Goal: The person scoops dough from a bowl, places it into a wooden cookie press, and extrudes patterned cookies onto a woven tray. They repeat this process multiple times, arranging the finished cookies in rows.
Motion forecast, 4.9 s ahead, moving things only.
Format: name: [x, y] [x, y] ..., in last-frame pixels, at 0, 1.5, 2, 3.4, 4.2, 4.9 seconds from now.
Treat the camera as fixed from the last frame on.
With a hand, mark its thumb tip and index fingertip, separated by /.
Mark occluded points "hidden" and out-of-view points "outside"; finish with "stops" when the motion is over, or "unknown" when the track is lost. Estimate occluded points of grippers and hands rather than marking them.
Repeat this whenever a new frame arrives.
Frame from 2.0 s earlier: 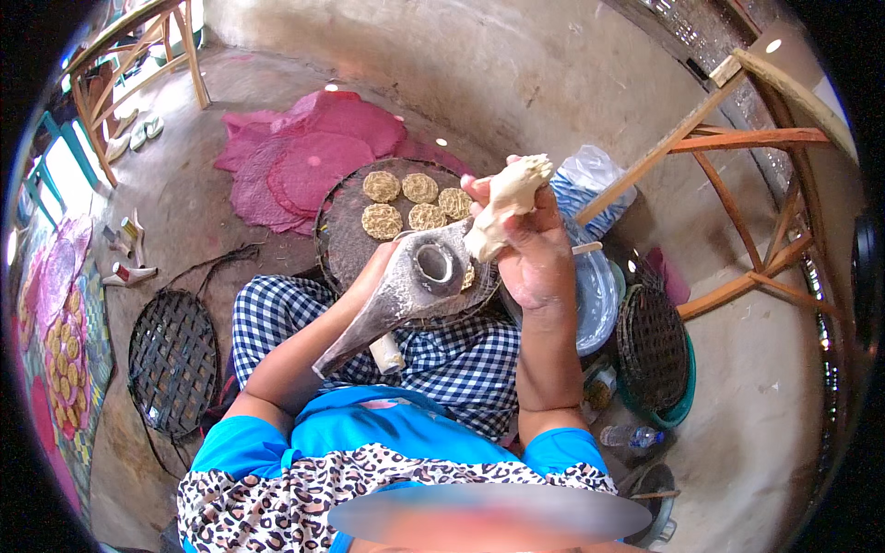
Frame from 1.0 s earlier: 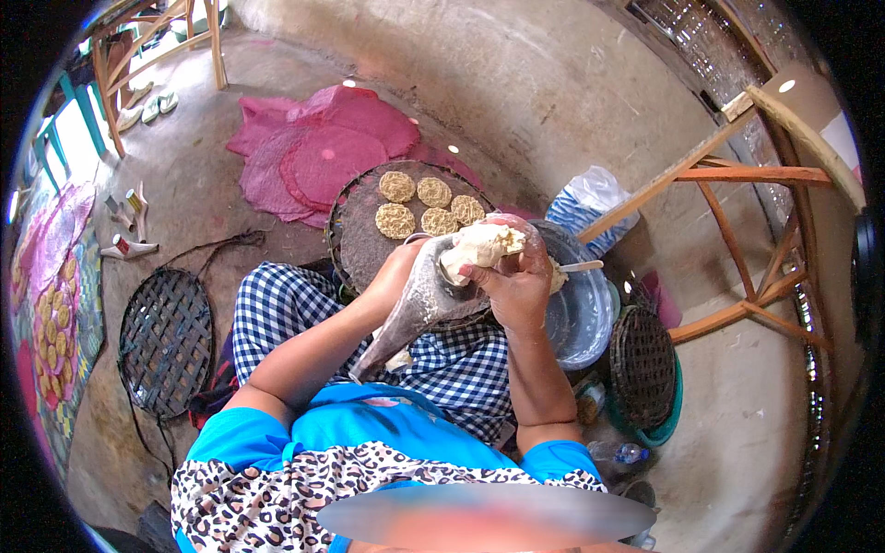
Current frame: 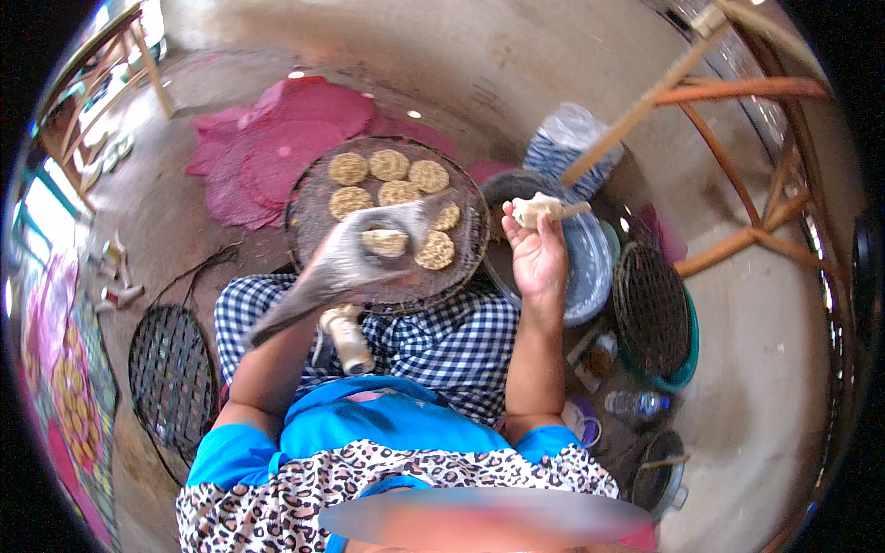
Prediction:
wooden press half with red can barrel: [371, 249] [407, 212] [438, 254] [427, 233] [445, 225] [438, 239]
wooden press plunger with handles: [346, 336] [433, 260] [375, 306] [389, 193] [409, 196] [395, 212]
lump of pale dough: [535, 210] [448, 278] [448, 305] hidden hidden hidden
left hand: [411, 276]/[411, 227] [380, 250]/[387, 232] [416, 277]/[429, 259] [425, 239]/[468, 244] [447, 237]/[482, 258] [440, 259]/[487, 289]
right hand: [544, 214]/[535, 198] [469, 252]/[501, 198] [493, 229]/[484, 161] [420, 129]/[435, 175] [437, 118]/[453, 158] [428, 125]/[435, 165]

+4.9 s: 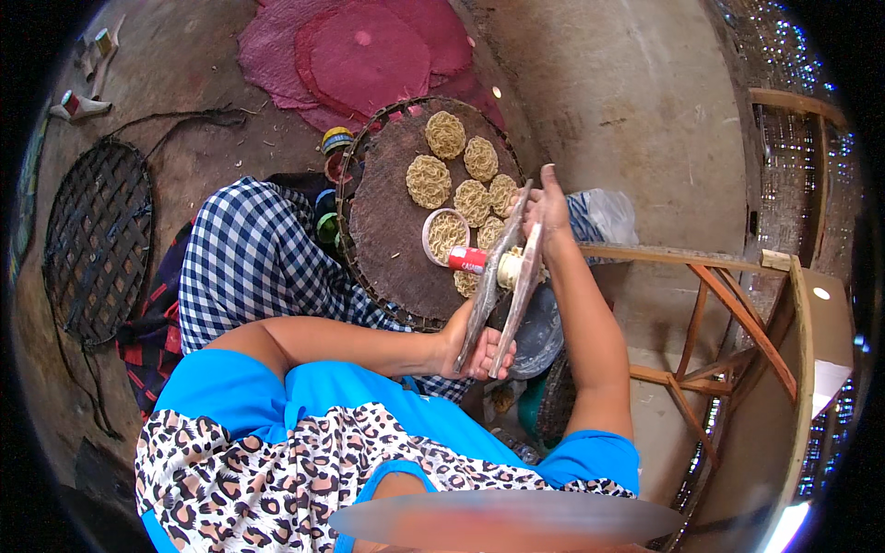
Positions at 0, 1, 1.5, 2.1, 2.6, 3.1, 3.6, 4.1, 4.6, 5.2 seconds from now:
wooden press half with red can barrel: [488, 270] [519, 266] [529, 286] [536, 296] [529, 292] [446, 249] [434, 244] [459, 233] [451, 232] [429, 225]
wooden press plunger with handles: [524, 279] [559, 281] [568, 306] [573, 320] [566, 325] [487, 248] [469, 241] [488, 232] [477, 232] [464, 210]
pink ring mold: [447, 236] [447, 236] [446, 236] [459, 229] [401, 224] stops
lump of pale dough: hidden [542, 272] [551, 298] [554, 317] [548, 316] hidden hidden hidden hidden hidden
left hand: [478, 288]/[510, 348] [511, 302]/[527, 361] [511, 314]/[524, 383] [515, 319]/[521, 395] [500, 310]/[511, 397] [468, 282]/[470, 320] [455, 271]/[463, 310] [473, 259]/[472, 294] [456, 265]/[459, 304] [455, 260]/[435, 301]
right hand: [552, 163]/[519, 190] [441, 286]/[474, 255] [433, 271]/[470, 243] [432, 245]/[493, 218] [401, 251]/[459, 207] [484, 133]/[475, 139] [441, 129]/[456, 138] [473, 122]/[487, 135] [469, 113]/[485, 124] [461, 198]/[438, 186]

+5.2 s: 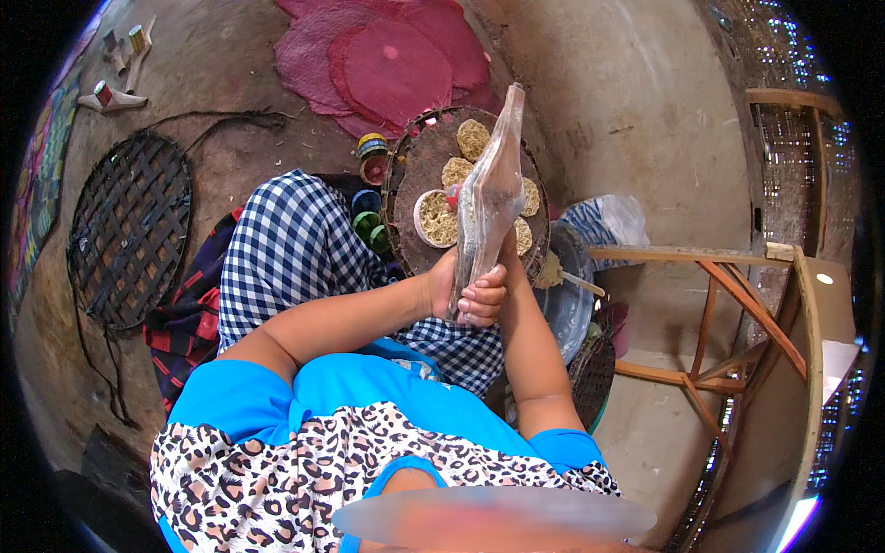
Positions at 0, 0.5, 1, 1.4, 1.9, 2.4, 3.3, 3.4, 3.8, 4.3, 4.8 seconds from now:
wooden press half with red can barrel: [467, 214] [495, 222] [503, 231] [511, 244] [514, 252] [519, 256] [537, 311] [537, 308] [534, 314] [573, 343] [558, 354]
wooden press plunger with handles: [498, 200] [529, 217] [534, 231] [540, 247] [544, 260] [548, 267] [553, 325] [551, 321] [541, 333] [552, 353] [561, 371]
pink ring mold: [437, 218] [437, 218] [437, 218] [438, 217] [440, 217] [442, 221] [460, 272] [461, 272] [428, 207] stops
left hand: [490, 245]/[473, 281] [498, 264]/[483, 312] [502, 273]/[488, 322] [506, 287]/[486, 331] [505, 291]/[483, 337] [504, 292]/[484, 341] [509, 324]/[485, 370] [507, 323]/[486, 367] [507, 318]/[486, 358] [421, 278]/[411, 278] [429, 254]/[384, 235]
right hand: [490, 196]/[467, 186] [475, 230]/[473, 205] [465, 254]/[485, 216] [435, 262]/[482, 214] [418, 243]/[486, 198] [422, 247]/[489, 201] [439, 298]/[486, 258] [444, 296]/[488, 257] [622, 324]/[598, 277] [634, 370]/[618, 344] [622, 372]/[607, 348]

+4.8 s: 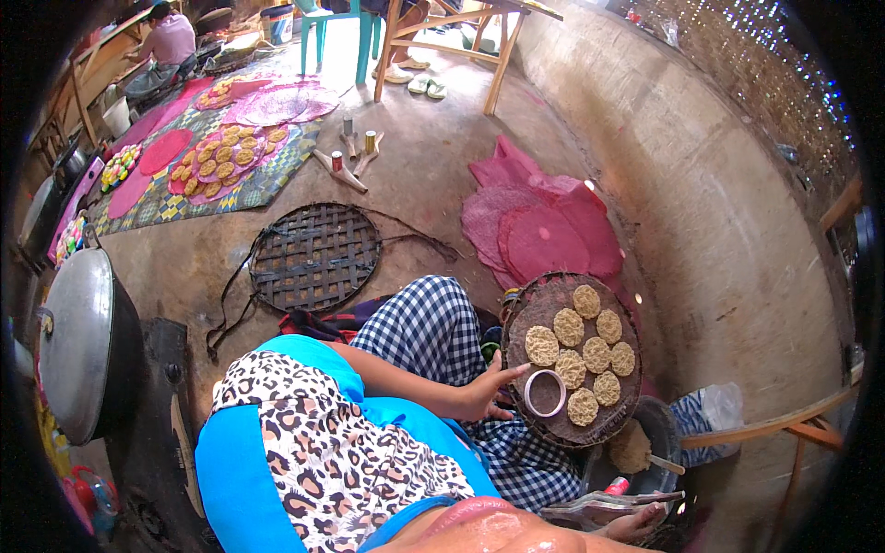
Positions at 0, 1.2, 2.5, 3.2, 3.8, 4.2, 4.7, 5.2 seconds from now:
wooden press half with red can barrel: [611, 498] [599, 375] [600, 407] [650, 411] [643, 398] [639, 405] [622, 448] [621, 417]
wooden press plunger with handles: [608, 516] [619, 384] [638, 473] [602, 483] [607, 482] [639, 478] [660, 478] [648, 462]
lump of pale dough: hidden hidden [622, 473] [595, 469] [586, 465] [608, 458] [606, 453] [604, 449]
left hand: [524, 367]/[498, 356] [591, 390]/[606, 367] [586, 408]/[601, 396] [652, 437]/[659, 433] [653, 423]/[660, 416] [656, 431]/[669, 420] [625, 483]/[654, 454] [641, 439]/[656, 407]
right hand: [672, 520]/[665, 502] [631, 430]/[638, 402] [592, 484]/[592, 476] [588, 497]/[607, 485] [583, 500]/[600, 487] [593, 483]/[617, 480] [624, 450]/[617, 449] [613, 450]/[617, 453]

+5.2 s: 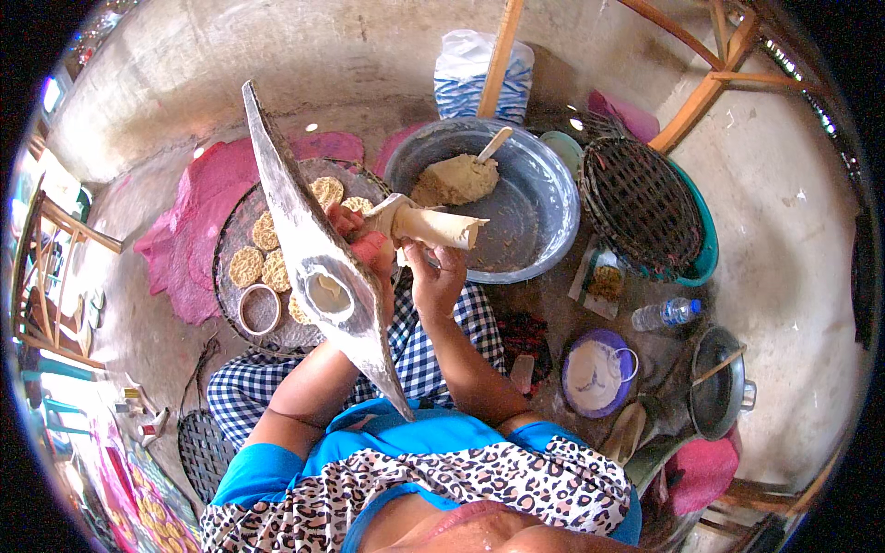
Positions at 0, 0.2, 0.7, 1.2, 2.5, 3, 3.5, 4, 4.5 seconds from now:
wooden press half with red can barrel: [324, 270] [292, 228] [438, 227] [435, 225] [383, 231] [262, 191] [314, 212] [329, 283] [274, 288]
wooden press plunger with handles: [418, 223] [390, 201] [352, 226] [293, 270] [293, 270] [382, 328] [331, 298] [265, 355] [237, 296]
lump of pale dough: [405, 256] [430, 274] [470, 206] [435, 230] hidden [267, 181] hidden hidden hidden
left hand: [370, 236]/[335, 205] [348, 200]/[335, 185] [487, 223]/[472, 159] [442, 228]/[438, 177] [388, 232]/[382, 183] [310, 208]/[313, 159] [303, 258]/[302, 244] [340, 299]/[332, 275] [297, 298]/[324, 325]
right hand: [411, 244]/[418, 237] [435, 261]/[439, 255] [477, 216]/[492, 191] [511, 299]/[450, 213] [462, 304]/[408, 189] [423, 231]/[369, 240] [370, 213]/[404, 140] [289, 256]/[287, 195] [236, 207]/[234, 205]

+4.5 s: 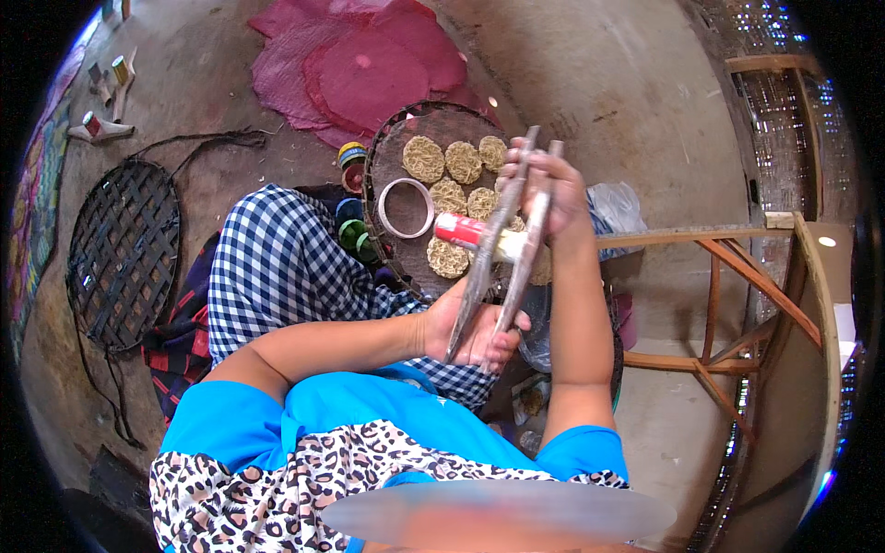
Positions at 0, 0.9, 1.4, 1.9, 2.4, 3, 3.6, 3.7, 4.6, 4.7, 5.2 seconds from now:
wooden press half with red can barrel: [484, 239] [435, 210] [465, 216] [459, 215] [441, 193] [539, 290] [536, 238] [524, 247] [554, 244] [558, 240] [613, 200]
wooden press plunger with handles: [527, 249] [456, 201] [480, 209] [472, 197] [469, 176] [554, 314] [592, 227] [569, 246] [605, 343] [599, 331] [520, 289]
left hand: [489, 265]/[526, 324] [454, 225]/[469, 258] [483, 238]/[486, 266] [483, 251]/[473, 285] [462, 220]/[461, 277] [503, 287]/[512, 259] [543, 233]/[560, 207] [531, 249]/[544, 228] [553, 249]/[562, 233] [576, 259]/[580, 240] [591, 233]/[594, 209]
right hand: [534, 160]/[520, 144] [427, 123]/[437, 128] [465, 133]/[474, 140] [504, 122]/[474, 136] [494, 233]/[459, 227] [626, 270]/[601, 256] [553, 293]/[555, 263] [544, 295]/[546, 267] [582, 364]/[551, 350] [570, 353]/[537, 347] [518, 325]/[516, 321]

